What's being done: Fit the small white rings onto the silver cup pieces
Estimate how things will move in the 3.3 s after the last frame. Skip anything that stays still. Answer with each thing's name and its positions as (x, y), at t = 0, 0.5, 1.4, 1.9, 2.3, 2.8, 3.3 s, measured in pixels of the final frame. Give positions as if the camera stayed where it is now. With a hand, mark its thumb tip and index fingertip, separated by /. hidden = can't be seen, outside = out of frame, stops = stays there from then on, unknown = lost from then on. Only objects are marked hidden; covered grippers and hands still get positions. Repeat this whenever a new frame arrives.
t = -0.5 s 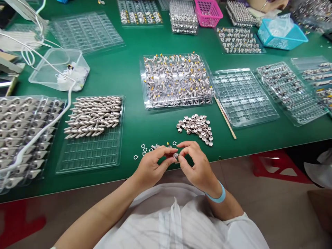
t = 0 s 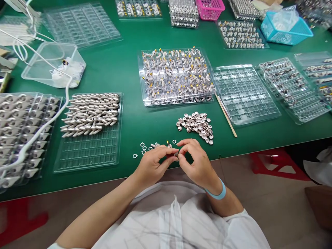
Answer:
left hand: (177, 157)/(180, 153) (175, 155)/(178, 150) (171, 157)/(178, 152) (172, 151)/(173, 149) (175, 150)/(176, 148) (175, 153)/(174, 153) (176, 152)/(178, 151)
right hand: (182, 155)/(181, 159) (180, 154)/(179, 153) (178, 155)/(177, 158) (177, 158)/(178, 143) (180, 155)/(177, 151) (180, 156)/(177, 154) (181, 154)/(178, 151)

